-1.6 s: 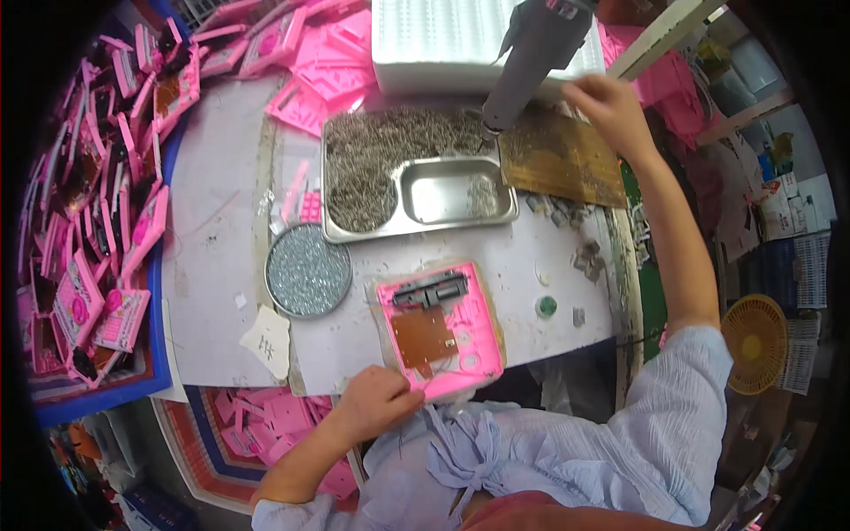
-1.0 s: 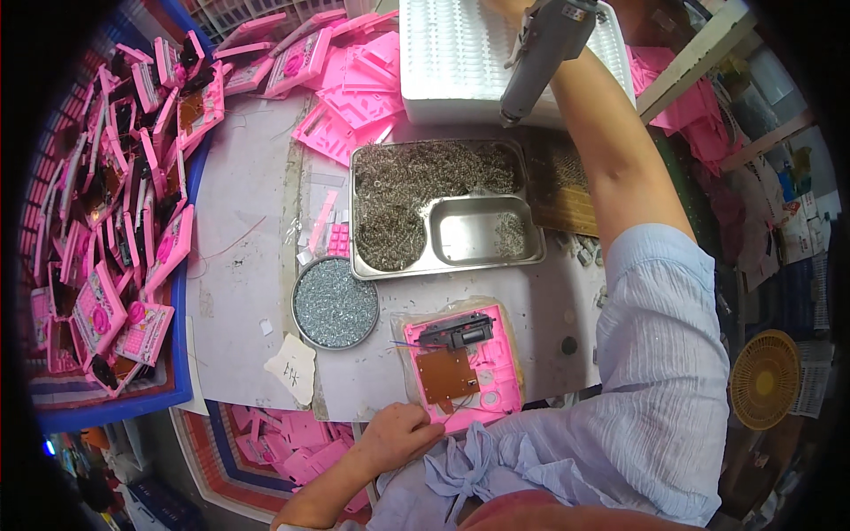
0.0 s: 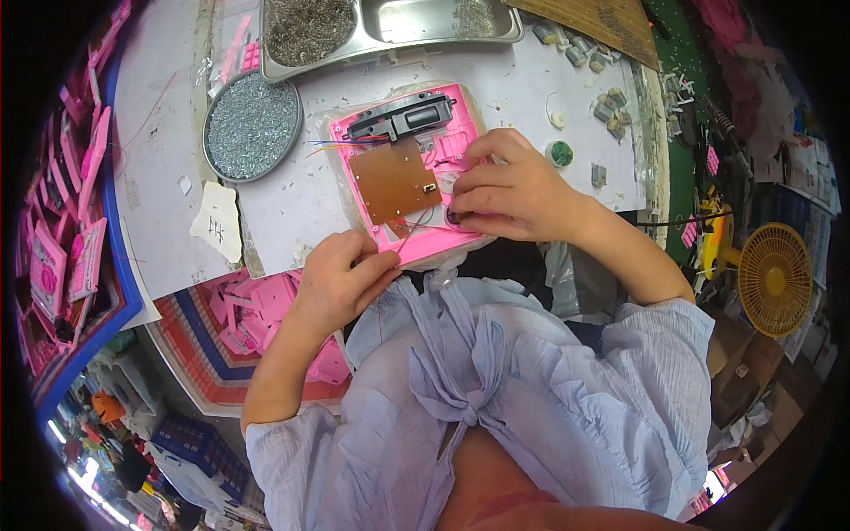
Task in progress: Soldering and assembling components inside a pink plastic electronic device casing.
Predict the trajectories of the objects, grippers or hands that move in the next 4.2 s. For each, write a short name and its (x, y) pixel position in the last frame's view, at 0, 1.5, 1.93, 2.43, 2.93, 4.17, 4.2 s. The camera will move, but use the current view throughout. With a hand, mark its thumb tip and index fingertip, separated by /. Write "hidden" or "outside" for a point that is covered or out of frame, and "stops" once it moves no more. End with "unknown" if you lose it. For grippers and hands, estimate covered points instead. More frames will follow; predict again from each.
flat white plastic piece: hidden (582, 69) (597, 130) (577, 133) (559, 143) (542, 129) (532, 121)
left hand: (395, 272)/(391, 260) (377, 40)/(373, 35) (440, 16)/(454, 4) outside (370, 23)/(381, 9) (407, 15)/(405, 2) (409, 11)/outside
right hand: (470, 221)/(460, 206) (583, 80)/(589, 75) (597, 140)/(596, 127) (579, 146)/(579, 132) (561, 156)/(560, 137) (542, 141)/(541, 115) (541, 133)/(541, 106)

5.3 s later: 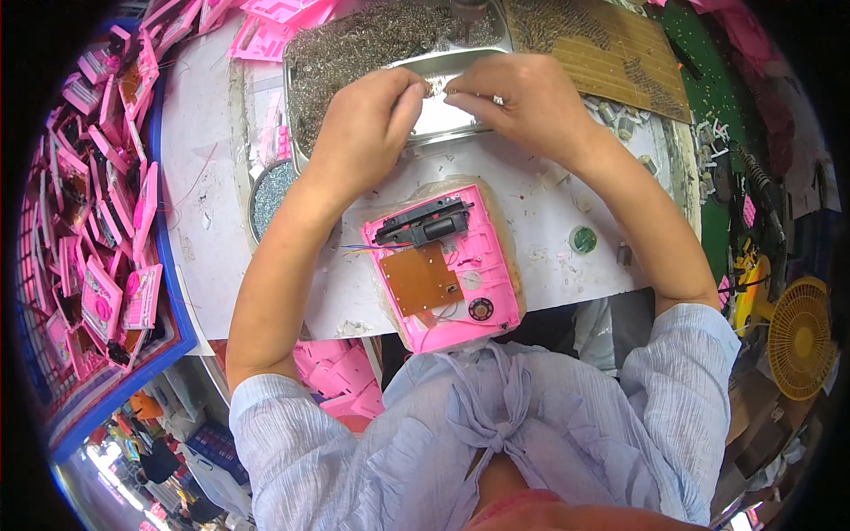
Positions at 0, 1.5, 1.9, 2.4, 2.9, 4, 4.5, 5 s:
flat white plastic piece: hidden (549, 172) (510, 280) (552, 320) (577, 296) (479, 279) stops
small metal coil spring: (436, 89) (459, 174) (474, 279) (524, 323) (547, 293) (461, 282) (460, 286) hidden
left hand: (424, 84)/(421, 90) (446, 189)/(447, 166) (447, 281)/(471, 275) (475, 280)/(472, 271) (485, 279)/(476, 269) (449, 271)/(446, 265) (441, 273)/(437, 254) (559, 230)/(550, 217)
right hand: (458, 100)/(455, 88) (559, 183)/(551, 164) (523, 291)/(511, 266) (554, 333)/(537, 302) (576, 315)/(565, 279) (502, 282)/(486, 267) (532, 265)/(526, 239) (578, 238)/(580, 222)

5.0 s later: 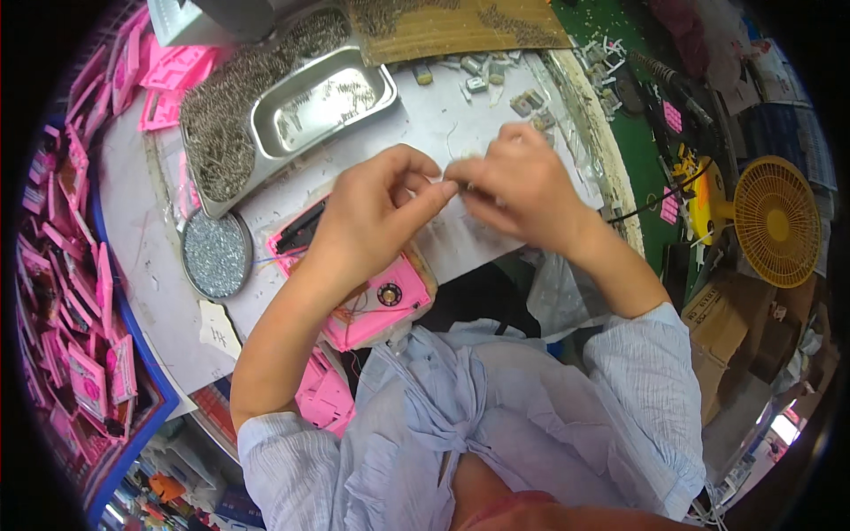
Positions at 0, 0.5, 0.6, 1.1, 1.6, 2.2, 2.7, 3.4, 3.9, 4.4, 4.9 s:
small silver motor: hidden (516, 152) (522, 140) (559, 151) (538, 187) (479, 185) (409, 271) (406, 287) (394, 297) (403, 279) (400, 292)
left hand: (435, 188)/(426, 179) (463, 98)/(457, 97) (448, 1)/outside (464, 14)/(463, 11) outside (390, 275)/(392, 265) (404, 295)/(383, 269) (397, 299)/(386, 294) (382, 302)/(374, 301) (384, 296)/(366, 287) (393, 302)/(383, 294)
right hand: (466, 191)/(459, 174) (517, 184)/(509, 130) (521, 170)/(515, 117) (557, 176)/(556, 127) (544, 208)/(538, 170) (493, 187)/(474, 170) (423, 294)/(395, 254) (413, 302)/(383, 254) (419, 303)/(392, 297) (424, 286)/(402, 277) (425, 298)/(402, 289)

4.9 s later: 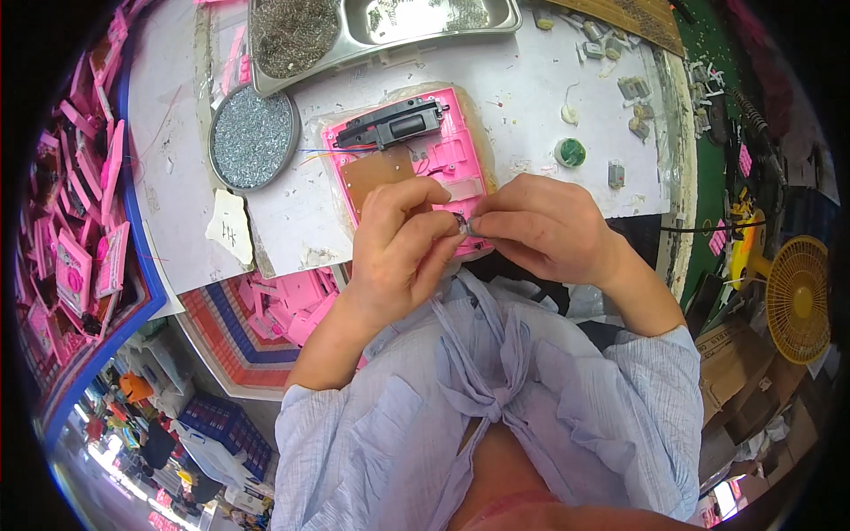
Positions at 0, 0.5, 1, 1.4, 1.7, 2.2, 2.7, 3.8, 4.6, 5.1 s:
small silver motor: (471, 227) (467, 224) (459, 222) (454, 229) (458, 217) (459, 152) (460, 150) hidden hidden (450, 150)
thin colored wires: (325, 151) (325, 151) (325, 151) (325, 151) (325, 151) (390, 174) (373, 170) (354, 192) (430, 166) (428, 155)
left hand: (453, 236)/(449, 224) (448, 237)/(437, 225) (444, 239)/(435, 225) (440, 241)/(432, 227) (430, 233)/(413, 217) (400, 206)/(393, 203) (374, 203)/(368, 194) (373, 195)/(358, 186) (426, 169)/(436, 152) (413, 161)/(421, 152)
right hand: (492, 241)/(480, 224) (489, 239)/(471, 224) (482, 234)/(464, 221) (481, 241)/(461, 230) (486, 229)/(464, 219) (475, 162)/(464, 137) (475, 157)/(465, 138) (386, 170)/(382, 159) (458, 168)/(441, 154) (729, 152)/(732, 138)

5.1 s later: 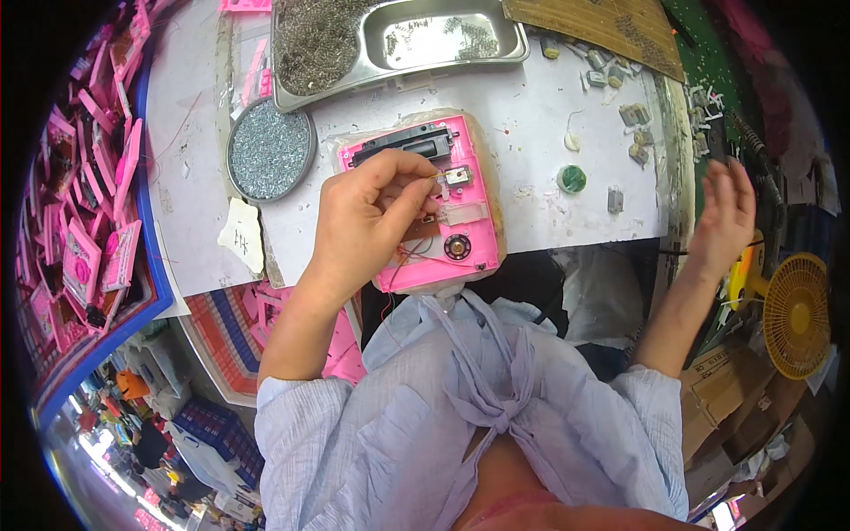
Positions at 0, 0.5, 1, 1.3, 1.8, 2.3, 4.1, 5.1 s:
black soldering iron: (719, 143) (775, 213) (628, 172) (614, 177) (601, 205) (566, 216) (566, 231) (576, 222)
thin colored wires: (437, 179) (436, 188) (440, 188) (443, 188) (447, 188) (455, 184) (459, 182) (460, 179)
left hand: (422, 184)/(429, 175) (424, 185)/(425, 183) (451, 200)/(450, 189) (450, 218)/(454, 205) (445, 200)/(441, 190) (443, 199)/(441, 185) (447, 193)/(444, 179) (447, 191)/(444, 180)
right hand: (722, 173)/(726, 159) (782, 225)/(779, 214) (631, 209)/(638, 161) (615, 210)/(628, 169) (592, 221)/(607, 189) (551, 231)/(563, 201) (550, 232)/(555, 211) (559, 226)/(570, 205)

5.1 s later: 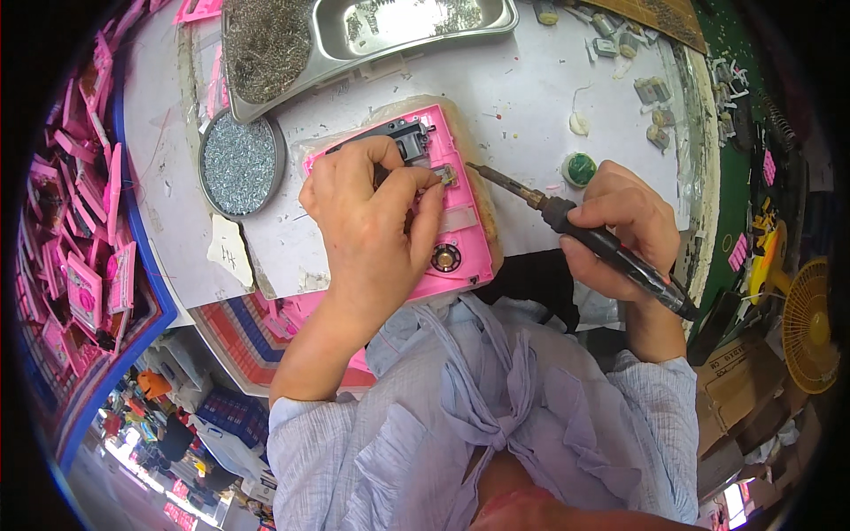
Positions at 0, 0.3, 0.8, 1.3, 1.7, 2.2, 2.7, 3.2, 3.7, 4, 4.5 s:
black soldering iron: (584, 232) (575, 229) (562, 228) (566, 241) (555, 245) (569, 243) (575, 241) (567, 223) (528, 181) (398, 145) (399, 147)
thin colored wires: (442, 183) hidden hidden hidden hidden hidden hidden (359, 188) (359, 183) (359, 174) (366, 180)
left hand: (432, 193)/(426, 182) (430, 192)/(425, 179) (433, 191)/(424, 176) (433, 188)/(424, 175) (433, 187)/(424, 176) (433, 187)/(424, 177) (440, 189)/(425, 172) (344, 219)/(331, 202) (364, 186)/(354, 180) (366, 182)/(364, 168) (367, 188)/(368, 186)
right hand: (564, 234)/(577, 213) (551, 230)/(563, 209) (541, 229)/(554, 209) (543, 238)/(558, 223) (538, 238)/(542, 230) (545, 233)/(554, 230) (550, 233)/(561, 225) (551, 228)/(567, 211) (492, 212)/(487, 151) (367, 176)/(315, 105) (385, 182)/(331, 126)

